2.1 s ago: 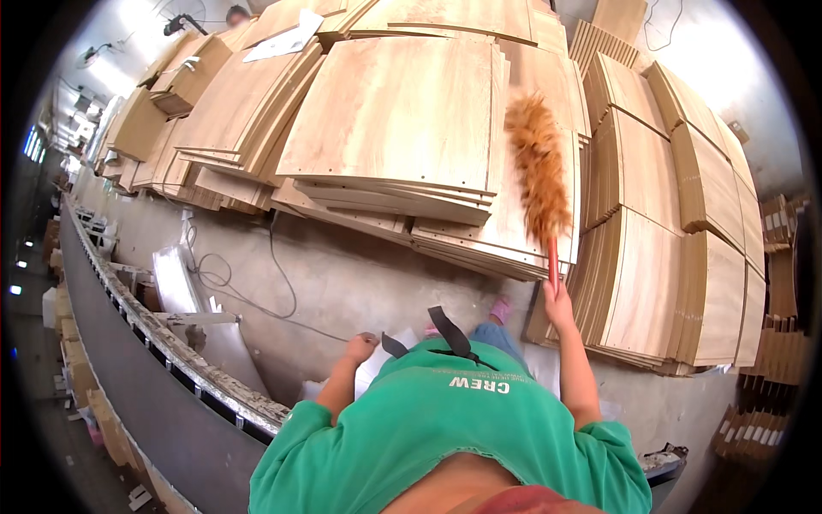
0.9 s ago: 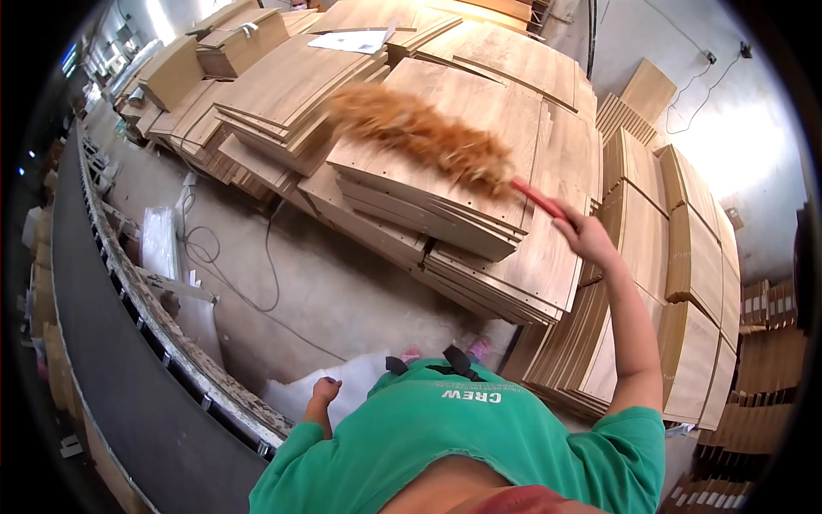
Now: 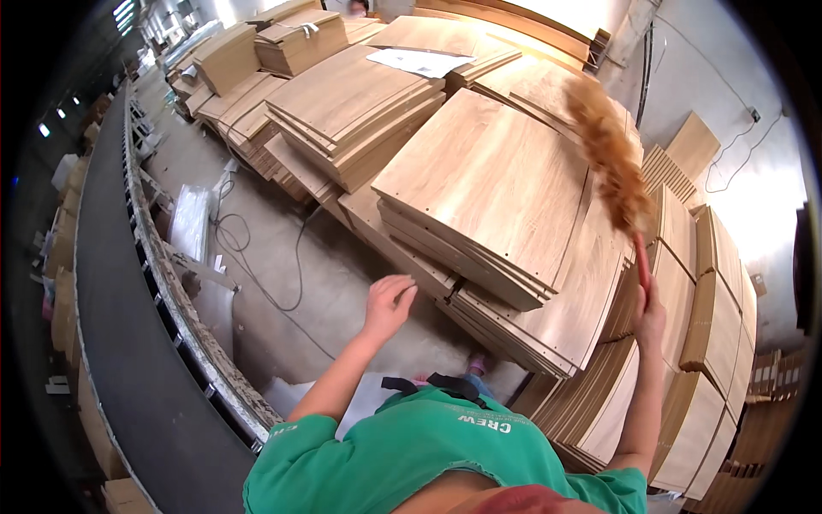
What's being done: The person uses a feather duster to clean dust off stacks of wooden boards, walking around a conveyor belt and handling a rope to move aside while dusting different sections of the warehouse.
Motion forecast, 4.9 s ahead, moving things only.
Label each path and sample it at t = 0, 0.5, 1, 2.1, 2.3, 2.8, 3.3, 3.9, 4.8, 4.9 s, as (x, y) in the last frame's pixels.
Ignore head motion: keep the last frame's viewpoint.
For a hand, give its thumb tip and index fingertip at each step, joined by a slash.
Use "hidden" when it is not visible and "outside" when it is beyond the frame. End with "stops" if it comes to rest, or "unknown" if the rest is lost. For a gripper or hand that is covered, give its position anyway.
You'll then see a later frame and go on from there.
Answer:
brown feather duster with red handle: (619, 182) (516, 130) (556, 90) (625, 141) (658, 171) (623, 202) (657, 173) (327, 121) (233, 201) (220, 185)
left hand: (413, 291)/(411, 284) (495, 256)/(492, 243) (520, 214)/(520, 198) (514, 212)/(513, 195) (517, 215)/(517, 196) (530, 213)/(528, 193) (479, 252)/(475, 233) (285, 401)/(277, 397) (277, 299)/(272, 295) (273, 263)/(269, 260)
right hand: (636, 289)/(644, 272) (602, 190)/(602, 178) (609, 148)/(611, 141) (629, 177)/(630, 169) (639, 187)/(644, 191) (622, 262)/(629, 258) (642, 258)/(640, 257) (381, 175)/(388, 163) (329, 156)/(318, 146) (310, 152)/(295, 140)

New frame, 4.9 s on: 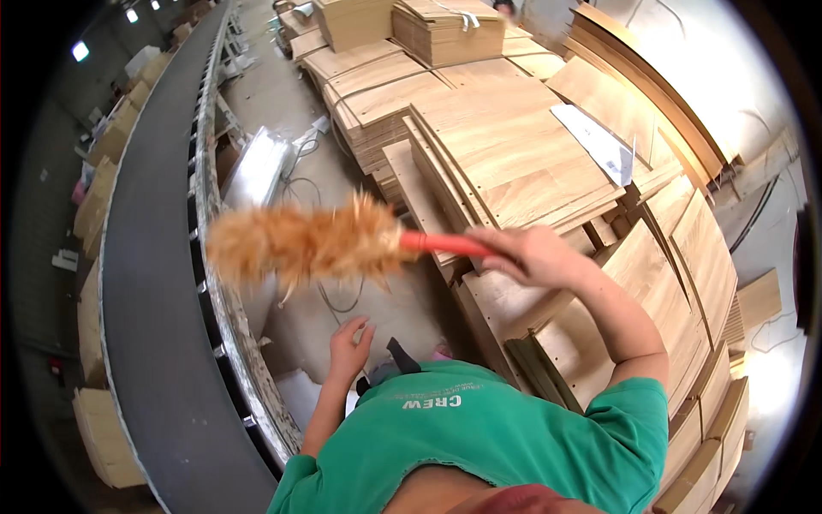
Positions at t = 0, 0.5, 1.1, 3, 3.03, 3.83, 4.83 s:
brown feather duster with red handle: (344, 242) (653, 141) (569, 59) (619, 92) (601, 73) (529, 63) (363, 202)
left hand: (371, 328)/(367, 320) (348, 276)/(346, 270) (336, 197)/(336, 194) (343, 147)/(347, 147) (342, 143)/(345, 143) (300, 148)/(301, 151) (331, 99)/(336, 101)
right hand: (491, 263)/(475, 229) (640, 182)/(645, 191) (582, 117)/(593, 119) (582, 154)/(578, 165) (561, 134)/(560, 145) (502, 87)/(500, 95) (271, 197)/(272, 209)

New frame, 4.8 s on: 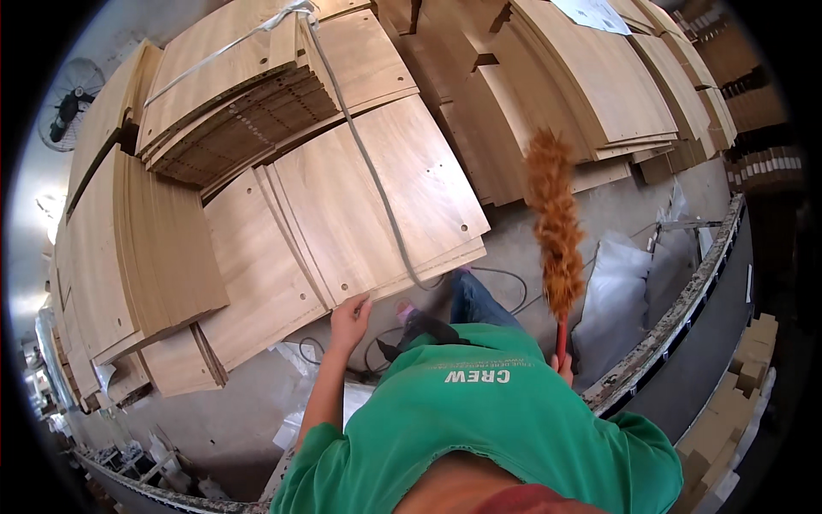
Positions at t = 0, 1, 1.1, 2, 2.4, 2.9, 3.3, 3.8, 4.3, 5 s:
brown feather duster with red handle: (559, 244) (567, 255) (606, 252) (655, 133) (640, 191) (658, 253) (722, 217) (675, 227) (703, 119) outside
left hand: (370, 304)/(367, 296) (445, 280)/(441, 271) (454, 279)/(451, 270) (456, 316)/(449, 307) (485, 293)/(477, 285) (501, 278)/(495, 268) (443, 321)/(434, 313) (437, 330)/(429, 319) (392, 291)/(388, 284) (328, 222)/(309, 215)
right hand: (552, 356)/(559, 352) (560, 350)/(562, 351) (576, 328)/(574, 332) (667, 154)/(668, 154) (636, 259)/(630, 264) (633, 291)/(620, 298) (676, 207)/(665, 205) (653, 229)/(645, 230) (621, 215)/(614, 216) (456, 41)/(464, 52)

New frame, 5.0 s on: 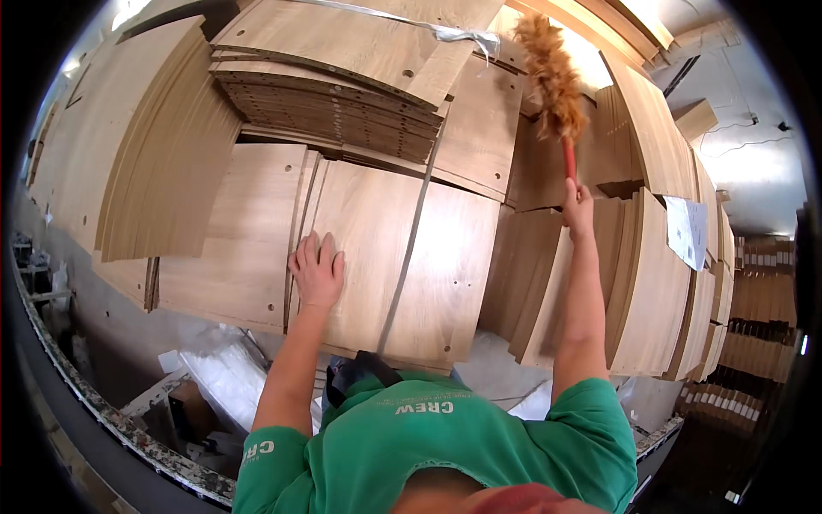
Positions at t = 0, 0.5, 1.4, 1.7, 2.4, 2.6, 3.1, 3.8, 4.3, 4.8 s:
brown feather duster with red handle: (559, 95) (574, 65) (534, 163) (541, 167) (512, 363) (446, 413) (484, 248) (403, 371) (429, 266) (533, 332)
long grey rope-like cable: (407, 257) (407, 257) (407, 257) (407, 257) (407, 257) (417, 244) (391, 239) (405, 251) (400, 257) (395, 234)
left hand: (342, 254)/(330, 234) (338, 261)/(327, 241) (339, 258)/(328, 237) (342, 254)/(330, 233) (398, 334)/(386, 299) (399, 327)/(405, 294) (374, 314)/(373, 313) (398, 326)/(395, 325) (391, 337)/(379, 315) (367, 326)/(360, 311)
right hand: (572, 181)/(568, 192) (574, 118)/(569, 130) (517, 250)/(521, 256) (519, 255)/(520, 256) (480, 453)/(496, 446) (447, 472)/(455, 468) (491, 348)/(499, 342) (492, 425)/(492, 417) (475, 372)/(482, 368) (515, 436)/(519, 433)

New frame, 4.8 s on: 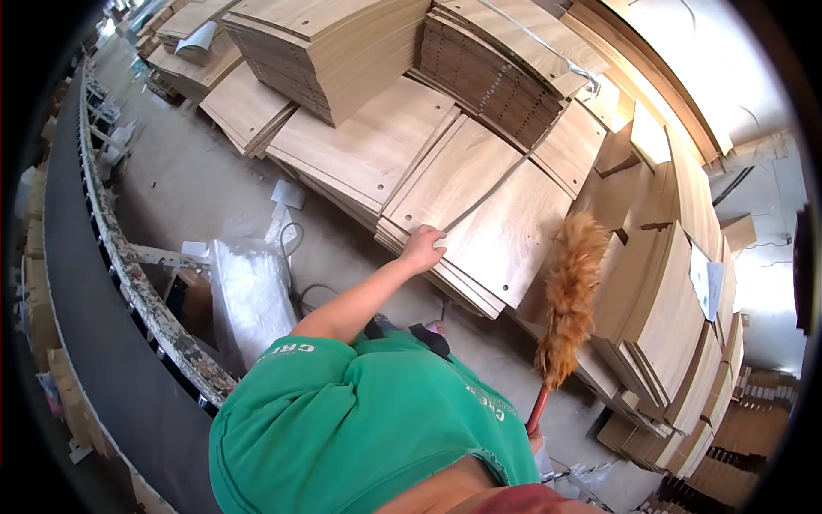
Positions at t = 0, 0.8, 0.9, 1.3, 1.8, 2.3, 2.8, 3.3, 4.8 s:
brown feather duster with red handle: (566, 321) (546, 112) (589, 151) (534, 226) (582, 159) (588, 90) (586, 60) (645, 114) (547, 306)
left hand: (443, 247)/(442, 234) (310, 312)/(307, 309) (315, 305)/(312, 301) (351, 230)/(353, 227) (427, 229)/(431, 197) (425, 242)/(430, 197) (425, 247)/(426, 201) (429, 247)/(430, 202) (428, 236)/(435, 202)
right hand: (520, 424)/(524, 424) (529, 257)/(539, 253) (527, 257)/(535, 257) (500, 315)/(509, 319) (569, 228)/(575, 228) (588, 119)/(589, 124) (587, 106)/(590, 107) (630, 141)/(631, 148) (477, 394)/(477, 398)

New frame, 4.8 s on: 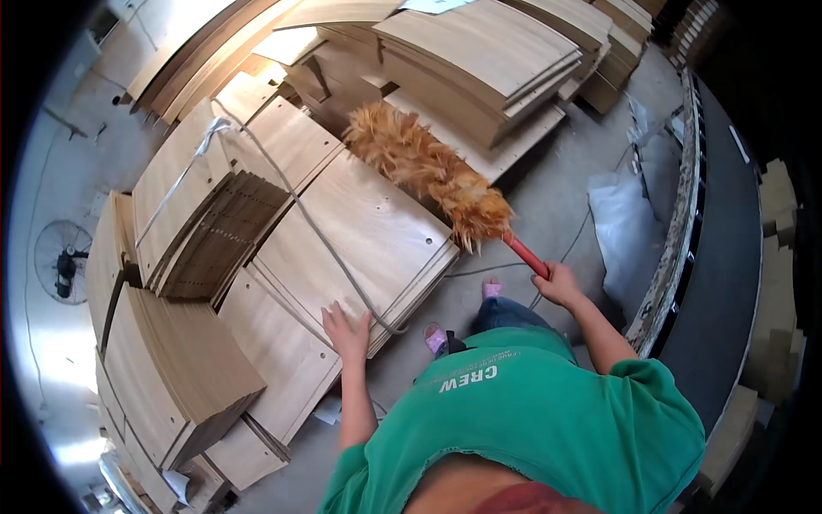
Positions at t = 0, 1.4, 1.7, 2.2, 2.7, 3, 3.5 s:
brown feather duster with red handle: (450, 190) (665, 111) (649, 71) (607, 36) (573, 14) outside outside
left hand: (370, 315)/(337, 305) (615, 104)/(611, 99) (620, 72)/(619, 67) (607, 28)/(604, 23) (572, 4)/outside (566, 3)/outside (566, 6)/outside
right hand: (535, 277)/(539, 274) (657, 157)/(659, 164) (649, 112)/(651, 118) (630, 74)/(632, 79) (607, 44)/(611, 47) (570, 19)/(573, 22) outside/(529, 1)

